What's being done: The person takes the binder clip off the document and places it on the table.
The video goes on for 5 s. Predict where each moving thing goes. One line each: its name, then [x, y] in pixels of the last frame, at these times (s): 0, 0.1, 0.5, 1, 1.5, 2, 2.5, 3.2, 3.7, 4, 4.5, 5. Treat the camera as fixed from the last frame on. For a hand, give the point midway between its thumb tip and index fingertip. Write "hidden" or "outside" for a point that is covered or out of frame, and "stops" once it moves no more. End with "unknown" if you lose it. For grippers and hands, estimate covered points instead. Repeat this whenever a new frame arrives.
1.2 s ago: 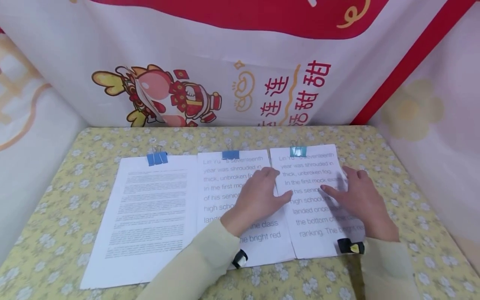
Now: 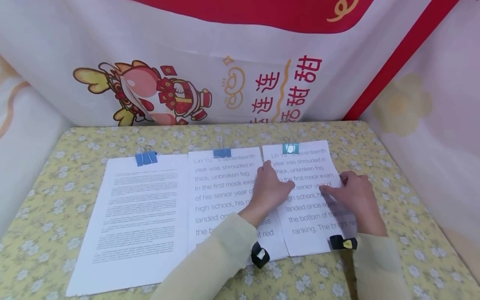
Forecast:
large-print paper stack: [309, 197] [309, 197] [311, 196] [311, 198] [321, 197] [324, 192] [325, 191] [275, 209] [234, 230] [232, 235] [229, 245] [231, 245]
teal binder clip: [290, 148] [290, 148] [292, 149] [293, 150] [297, 150] [298, 142] [299, 136] [253, 146] [221, 165] [219, 171] [218, 180] [219, 182]
left hand: [275, 170] [275, 170] [272, 169] [269, 171] [277, 176] [268, 162] [272, 152] [231, 144] [196, 162] [192, 169] [194, 181] [196, 182]
right hand: [326, 183] [326, 183] [329, 183] [331, 185] [336, 178] [338, 172] [339, 169] [294, 185] [269, 198] [267, 200] [265, 191] [240, 166]

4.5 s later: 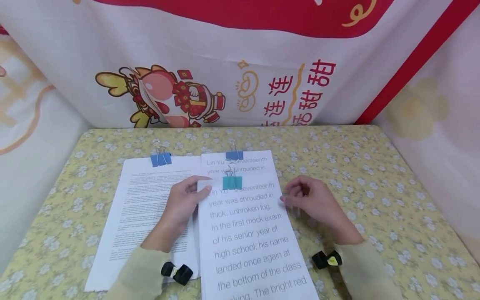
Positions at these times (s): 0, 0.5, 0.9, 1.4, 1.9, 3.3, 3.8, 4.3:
right hand: [278, 194] [254, 168] [242, 161] [233, 169] [232, 168] [228, 172] stops

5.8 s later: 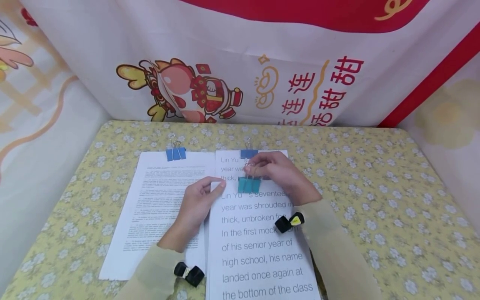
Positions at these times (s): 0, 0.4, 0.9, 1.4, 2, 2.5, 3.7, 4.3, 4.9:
teal binder clip: [249, 185] [252, 180] [259, 171] [275, 164] [306, 162] [323, 171] [290, 143] [285, 139] [287, 138]
right hand: [242, 168] [247, 163] [258, 153] [274, 147] [307, 145] [323, 153] [287, 130] [281, 126] [293, 164]

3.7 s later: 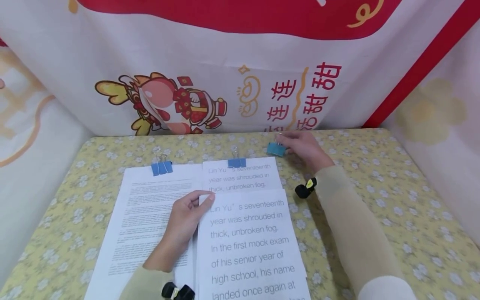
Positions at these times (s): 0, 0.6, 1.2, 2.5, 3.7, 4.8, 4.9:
large-print paper stack: [249, 257] [249, 256] [250, 255] [259, 239] [344, 209] [343, 212] [343, 212]
left hand: [212, 194] [212, 194] [211, 192] [209, 184] [293, 177] [274, 175] [262, 176]
right hand: [273, 135] [267, 132] [280, 170] [290, 215] [358, 183] [359, 174] [349, 172]

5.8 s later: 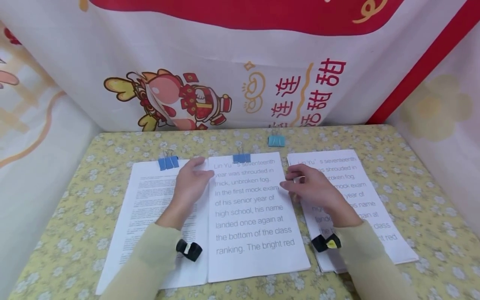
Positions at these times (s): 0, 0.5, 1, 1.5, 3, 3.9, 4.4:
large-print paper stack: [253, 212] [254, 212] [255, 212] [255, 211] [248, 209] [245, 219] [250, 222]
left hand: [204, 164] [207, 160] [212, 161] [214, 158] [206, 162] [201, 159] [210, 164]
right hand: [280, 175] [278, 176] [278, 176] [279, 176] [280, 176] [275, 184] [277, 154]

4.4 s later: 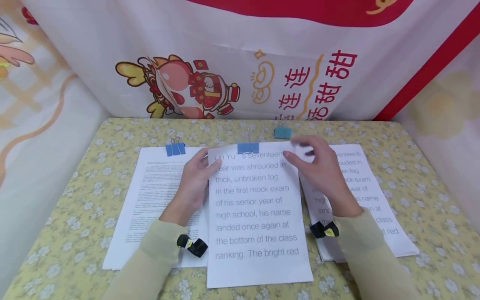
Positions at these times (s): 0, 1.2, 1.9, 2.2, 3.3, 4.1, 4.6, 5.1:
large-print paper stack: [255, 210] [260, 223] [260, 222] [259, 223] stops
blue binder clip: [248, 148] [254, 160] [253, 159] [254, 160] [255, 156] [260, 141] [257, 138] [254, 134]
left hand: [217, 152] [225, 162] [224, 162] [225, 164] stops
right hand: [284, 145] [248, 148] [246, 147] [245, 149] [248, 144] [254, 127] stops

